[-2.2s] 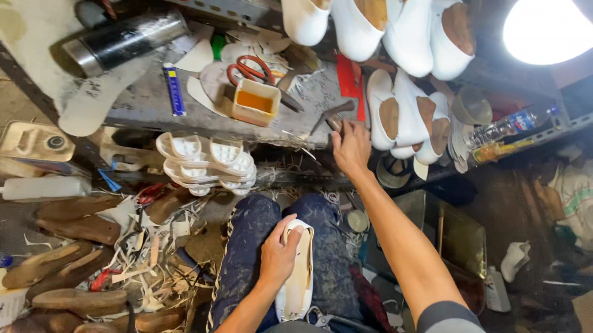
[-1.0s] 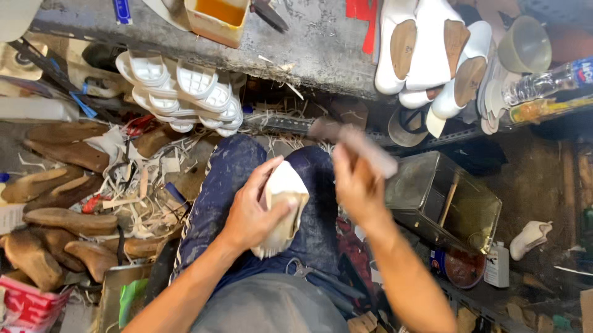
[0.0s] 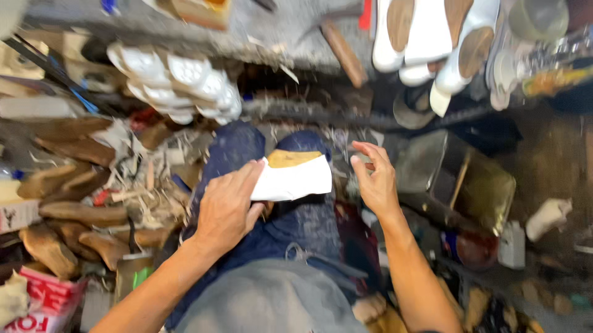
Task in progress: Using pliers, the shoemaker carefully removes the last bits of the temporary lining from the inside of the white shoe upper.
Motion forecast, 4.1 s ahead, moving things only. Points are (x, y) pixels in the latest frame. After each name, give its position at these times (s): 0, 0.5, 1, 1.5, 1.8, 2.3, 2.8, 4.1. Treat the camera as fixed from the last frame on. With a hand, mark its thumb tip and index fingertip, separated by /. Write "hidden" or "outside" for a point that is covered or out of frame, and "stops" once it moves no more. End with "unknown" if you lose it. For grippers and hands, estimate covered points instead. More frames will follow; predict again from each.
wooden-handled hammer: (340, 44) (340, 44) (340, 44) (340, 44) (340, 44) (340, 44) (335, 28) (283, 36)
left hand: (263, 194)/(260, 157) (264, 197)/(257, 164) (279, 201)/(290, 173) (289, 190)/(284, 186) (287, 182)/(282, 178) (277, 190)/(278, 167) (272, 173)/(267, 158) (273, 169)/(270, 157)
right hand: (355, 153)/(354, 140) (351, 171)/(350, 158) (297, 195)/(301, 180) (297, 186)/(301, 180) (297, 178)/(301, 175) (295, 185)/(296, 164) (336, 54)/(345, 37) (334, 13)/(334, 13)

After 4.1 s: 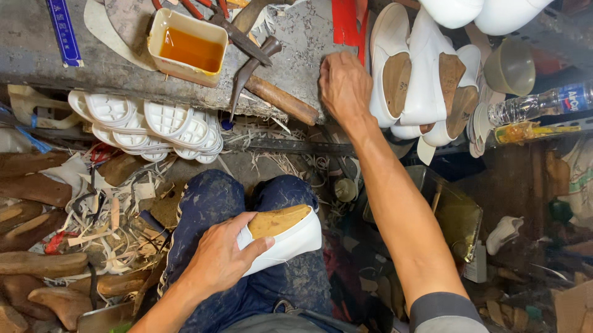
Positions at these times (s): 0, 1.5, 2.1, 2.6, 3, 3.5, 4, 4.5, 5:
white shoe upper on wooden last: (271, 240) (268, 251) (267, 254) (267, 254) (267, 255) (268, 247) (260, 246) (265, 244) (265, 243)
wooden-handled hammer: (271, 93) (271, 93) (271, 93) (271, 93) (271, 93) (271, 93) (314, 188) (356, 281) (359, 286)
left hand: (268, 240)/(262, 219) (274, 254)/(270, 228) (277, 259)/(272, 230) (276, 260)/(272, 233) (276, 259)/(272, 232) (269, 245)/(262, 223) (263, 240)/(256, 231) (267, 242)/(259, 231) (269, 243)/(259, 234)
right hand: (327, 68)/(327, 68) (290, 264)/(291, 262) (291, 262)/(291, 262) (290, 263)/(290, 263) (288, 263)/(289, 265) (301, 214)/(302, 224) unknown

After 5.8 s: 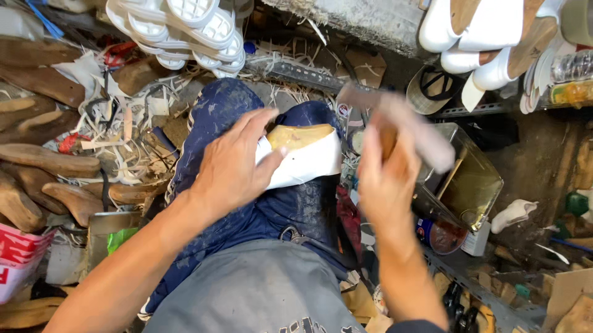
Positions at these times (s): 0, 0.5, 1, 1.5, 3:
white shoe upper on wooden last: (283, 159) (270, 142) (288, 140) (285, 139) (289, 135)
wooden-handled hammer: (391, 130) (383, 8) (394, 40) hidden hidden
dark metal pliers: (315, 246) (315, 246) (344, 246) (306, 189) (315, 172)
left hand: (284, 161)/(279, 123) (256, 158)/(255, 120) (279, 150)/(282, 123) (278, 152)/(285, 133) (283, 143)/(288, 119)
right hand: (372, 138)/(371, 114) (369, 55)/(386, 27) (353, 243)/(326, 233) (306, 203)/(303, 183) (314, 189)/(321, 182)

